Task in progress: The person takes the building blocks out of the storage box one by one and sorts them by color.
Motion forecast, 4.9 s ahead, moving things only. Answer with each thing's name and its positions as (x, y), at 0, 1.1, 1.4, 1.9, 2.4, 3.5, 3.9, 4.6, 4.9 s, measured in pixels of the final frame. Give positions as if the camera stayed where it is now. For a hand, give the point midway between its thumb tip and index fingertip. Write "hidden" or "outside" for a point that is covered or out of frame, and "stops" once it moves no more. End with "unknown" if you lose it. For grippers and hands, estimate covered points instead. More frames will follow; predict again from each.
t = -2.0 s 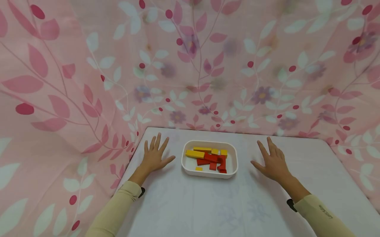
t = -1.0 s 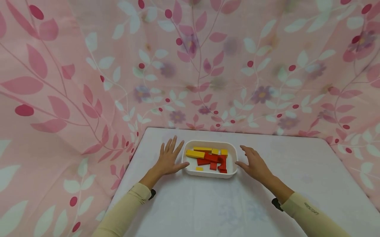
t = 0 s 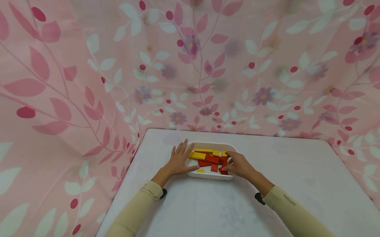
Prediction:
red rectangular block: (224, 163) (222, 167) (222, 167) (225, 161) (225, 159) (237, 147) (244, 146) (250, 148) (249, 151)
right hand: (222, 162) (217, 168) (219, 165) (220, 162) (221, 160) (236, 150) (243, 148) (250, 150) (249, 153)

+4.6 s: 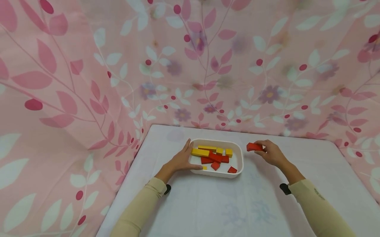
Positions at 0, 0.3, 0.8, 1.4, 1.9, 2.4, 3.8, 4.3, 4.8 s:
red rectangular block: (255, 147) (254, 150) (250, 153) stops
right hand: (254, 149) (254, 152) (249, 155) (247, 155) (249, 154) (249, 154) (258, 150) (256, 145) (248, 145)

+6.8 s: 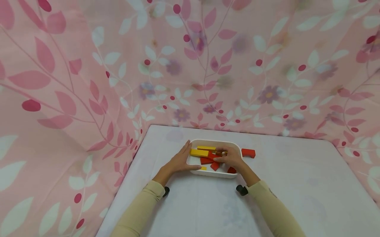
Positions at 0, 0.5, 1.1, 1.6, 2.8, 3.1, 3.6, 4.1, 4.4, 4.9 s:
red rectangular block: (214, 157) (214, 158) (214, 159) (215, 158) (213, 157) (213, 157) (215, 154) (224, 152) (233, 151) (251, 150)
right hand: (213, 155) (211, 157) (211, 160) (211, 159) (210, 158) (210, 158) (211, 156) (221, 153) (230, 152) (249, 151)

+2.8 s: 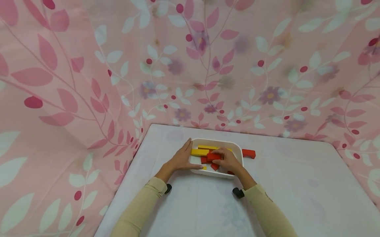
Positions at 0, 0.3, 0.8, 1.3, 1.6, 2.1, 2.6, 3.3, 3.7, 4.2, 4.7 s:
red rectangular block: (214, 157) (214, 157) (215, 155) (225, 152) (233, 152) (252, 150) (262, 150) (263, 157) (262, 156) stops
right hand: (210, 158) (210, 158) (212, 156) (221, 153) (230, 153) (249, 152) (259, 152) (262, 159) (259, 158) stops

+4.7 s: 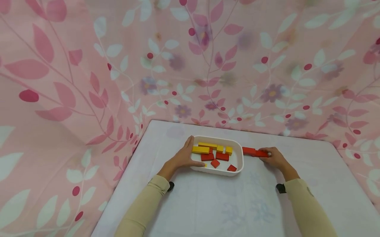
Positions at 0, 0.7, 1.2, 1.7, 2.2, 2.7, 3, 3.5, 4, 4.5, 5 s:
right hand: (259, 155) (259, 155) (260, 154) (260, 154) (265, 151) (262, 140) (251, 141) (236, 144) (221, 149) (210, 155) (207, 158)

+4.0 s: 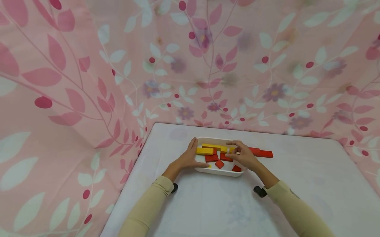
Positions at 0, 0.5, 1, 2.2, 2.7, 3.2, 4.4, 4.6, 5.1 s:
red rectangular block: (211, 158) (211, 158) (211, 158) (213, 159) (213, 159) (214, 157) (215, 152) (215, 151) (223, 150)
right hand: (225, 150) (214, 155) (211, 159) (210, 162) (209, 161) (209, 158) (211, 152) (212, 152) (221, 151)

